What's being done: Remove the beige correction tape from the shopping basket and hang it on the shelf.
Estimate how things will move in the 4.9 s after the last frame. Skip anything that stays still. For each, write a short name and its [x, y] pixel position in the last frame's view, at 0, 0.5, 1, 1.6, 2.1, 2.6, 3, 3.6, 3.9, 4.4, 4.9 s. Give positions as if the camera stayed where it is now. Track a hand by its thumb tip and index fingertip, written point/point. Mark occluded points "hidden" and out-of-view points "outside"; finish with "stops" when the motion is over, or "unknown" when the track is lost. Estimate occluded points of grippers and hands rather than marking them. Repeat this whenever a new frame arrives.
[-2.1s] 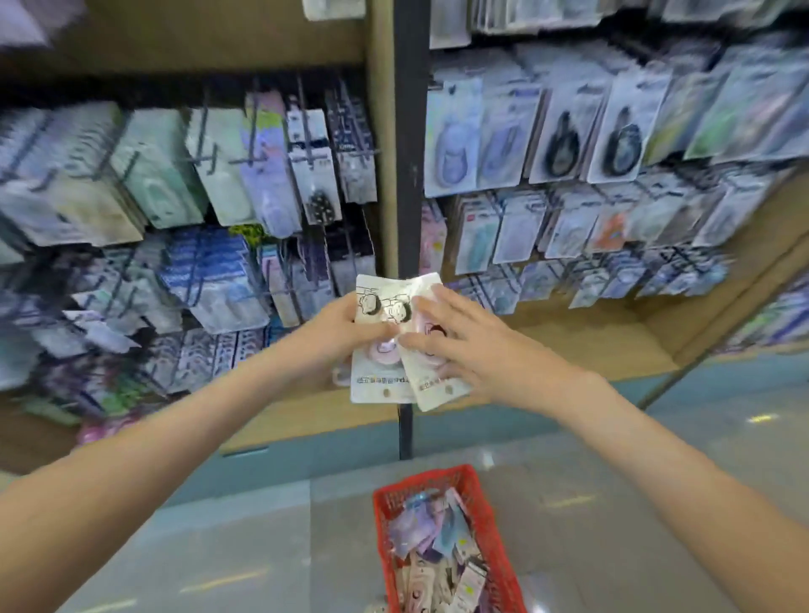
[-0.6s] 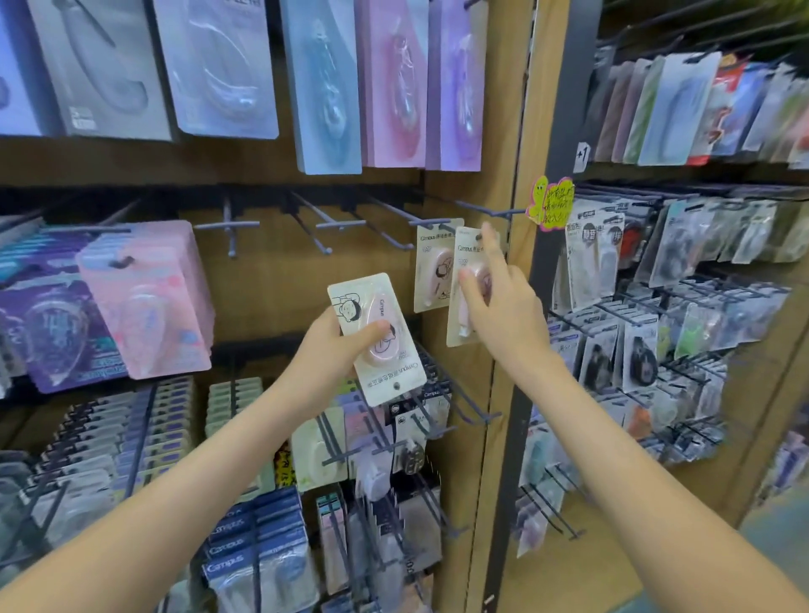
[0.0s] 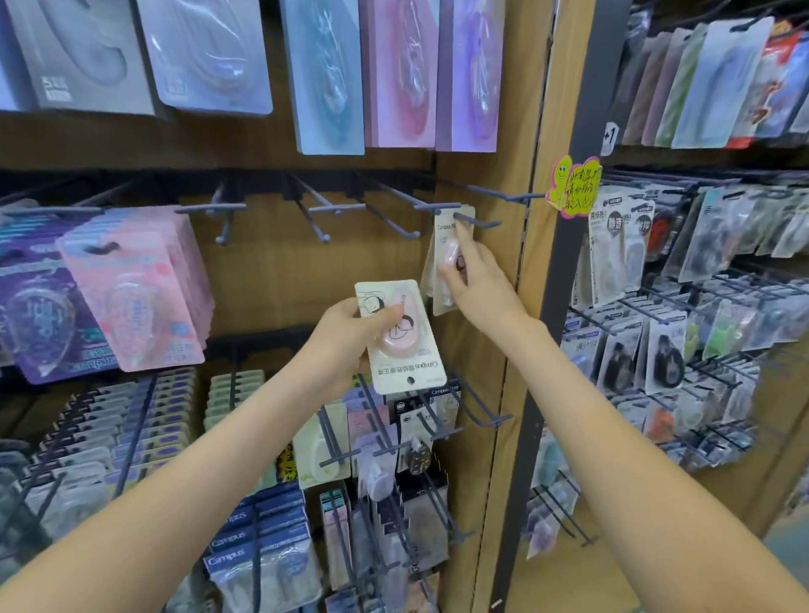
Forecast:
beige correction tape pack with pink dispenser: [399, 336] [424, 342] [495, 267] [492, 274] [460, 258] stops
left hand: [400, 311]/[401, 310] [452, 321]/[447, 314] [446, 240]/[445, 253] [451, 305]/[462, 252] [435, 318]/[440, 262] [545, 569]/[527, 506] outside outside outside outside outside
right hand: [444, 259]/[458, 215] [444, 357]/[438, 282] [477, 273]/[521, 214] [473, 264]/[513, 216] [447, 262]/[473, 219] [551, 534]/[543, 481] outside outside outside outside outside

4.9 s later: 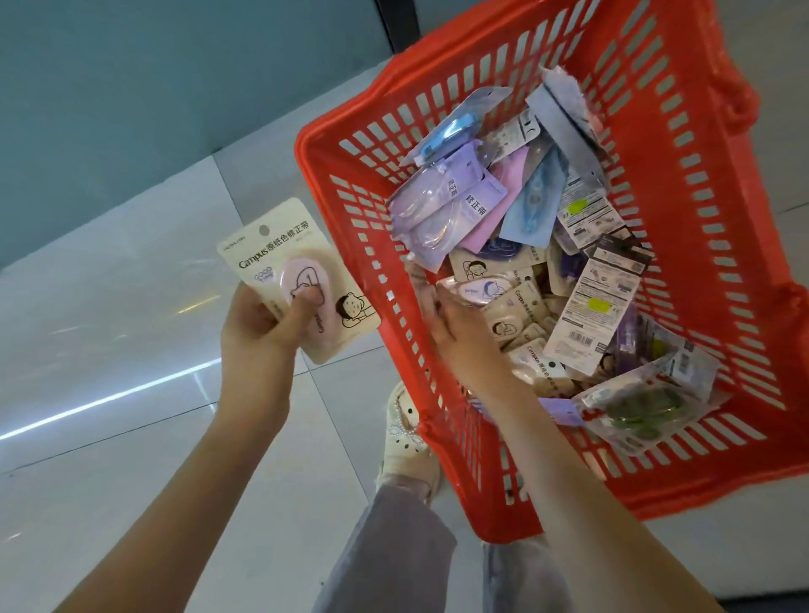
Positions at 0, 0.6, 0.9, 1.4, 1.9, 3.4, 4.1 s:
beige correction tape pack with pink dispenser: [426, 298] [412, 296] [472, 290] hidden hidden hidden hidden
left hand: [312, 291]/[297, 266] [316, 304]/[299, 285] [394, 309]/[368, 245] unknown
right hand: [424, 304]/[427, 282] [419, 319]/[423, 270] [492, 366]/[520, 221] unknown

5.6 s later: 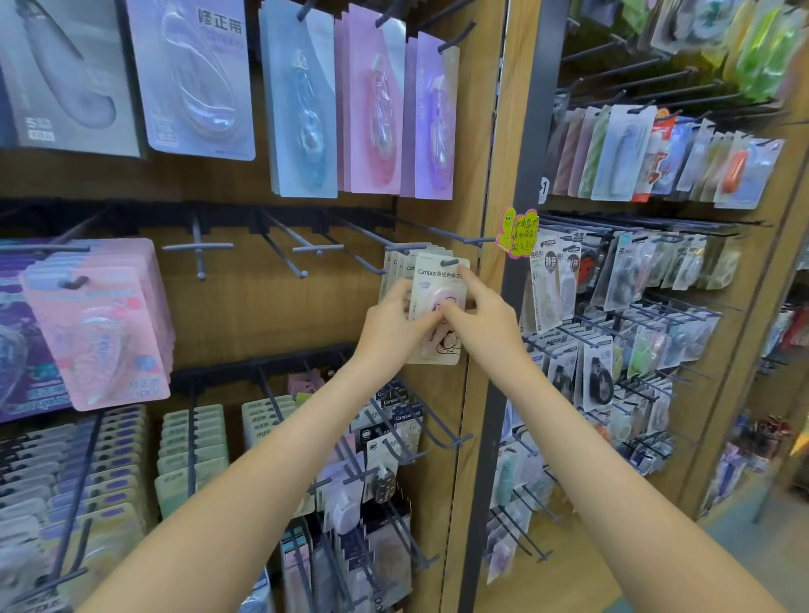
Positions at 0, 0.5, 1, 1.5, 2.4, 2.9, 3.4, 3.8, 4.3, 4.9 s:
beige correction tape pack with pink dispenser: [437, 307] [428, 300] hidden hidden hidden hidden hidden hidden hidden [425, 287]
beige correction tape pack with cream dispenser: hidden hidden hidden hidden outside outside outside outside outside [308, 531]
beige correction tape pack with cream dispenser: hidden hidden hidden hidden hidden outside outside outside outside [404, 472]
left hand: [443, 301]/[429, 285] [414, 346]/[397, 312] outside outside outside outside outside outside outside [315, 510]/[321, 479]
right hand: [446, 296]/[462, 258] [425, 325]/[449, 277] outside outside outside outside outside outside outside [397, 498]/[419, 451]

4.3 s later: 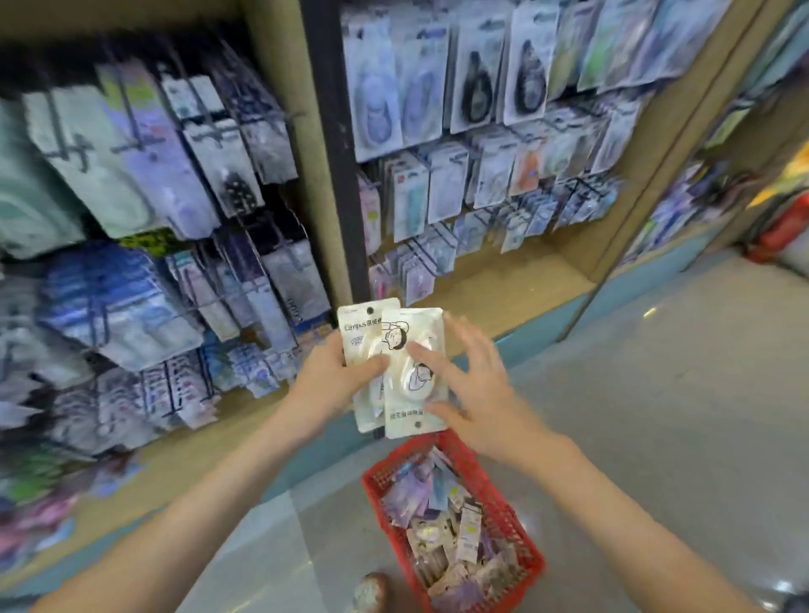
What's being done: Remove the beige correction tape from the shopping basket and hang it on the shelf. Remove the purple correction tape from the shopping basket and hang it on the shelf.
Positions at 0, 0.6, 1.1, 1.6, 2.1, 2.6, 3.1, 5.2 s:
beige correction tape pack with cream dispenser: [365, 363] outside outside outside outside outside outside hidden
beige correction tape pack with cream dispenser: [413, 372] [57, 60] outside outside outside outside outside hidden
left hand: [393, 359]/[383, 339] outside outside outside outside outside outside [403, 504]/[398, 479]
right hand: [421, 398]/[406, 336] [85, 113]/[107, 49] outside outside outside outside outside [419, 520]/[431, 511]

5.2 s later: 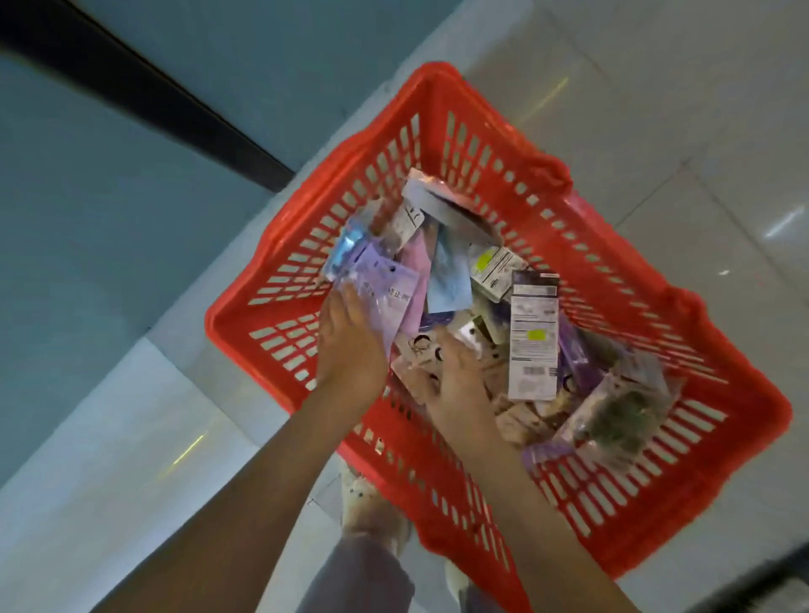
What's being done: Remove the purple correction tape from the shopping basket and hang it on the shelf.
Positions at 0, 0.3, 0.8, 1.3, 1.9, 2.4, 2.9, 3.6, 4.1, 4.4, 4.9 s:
wide lavender correction tape pack: [389, 296] [382, 297] [474, 318] hidden hidden hidden hidden hidden hidden hidden hidden
wide lavender correction tape pack: [362, 273] [362, 272] [396, 292] hidden hidden hidden hidden hidden hidden hidden hidden
left hand: [368, 325]/[340, 276] [351, 317]/[340, 277] [386, 318]/[380, 285] unknown
right hand: [413, 356]/[437, 319] [350, 331]/[408, 276] [453, 360]/[491, 280] unknown

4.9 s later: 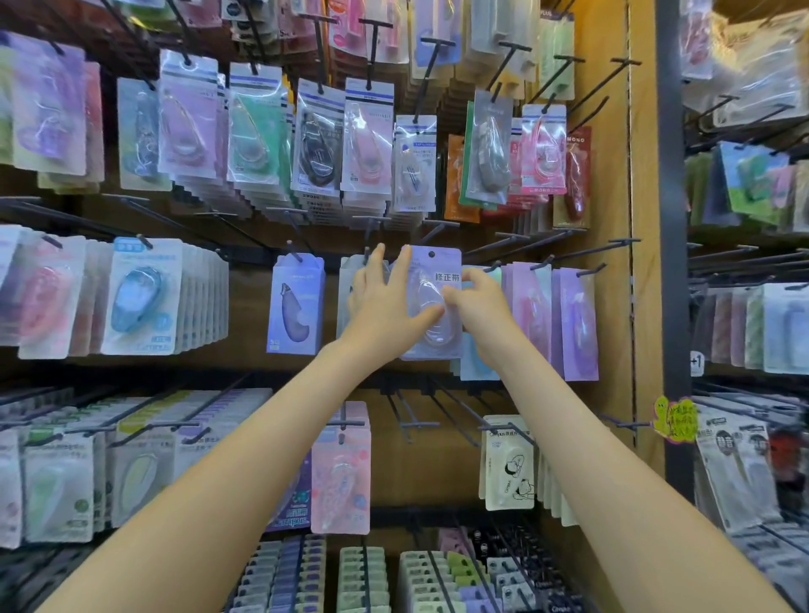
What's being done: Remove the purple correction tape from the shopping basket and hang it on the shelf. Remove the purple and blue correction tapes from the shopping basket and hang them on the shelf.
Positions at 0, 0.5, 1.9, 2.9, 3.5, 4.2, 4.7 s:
left hand: [438, 301]/[403, 242] [441, 300]/[407, 241] [399, 416]/[402, 382] outside unknown
right hand: [444, 281]/[446, 273] [449, 281]/[451, 270] [420, 406]/[428, 360] outside unknown

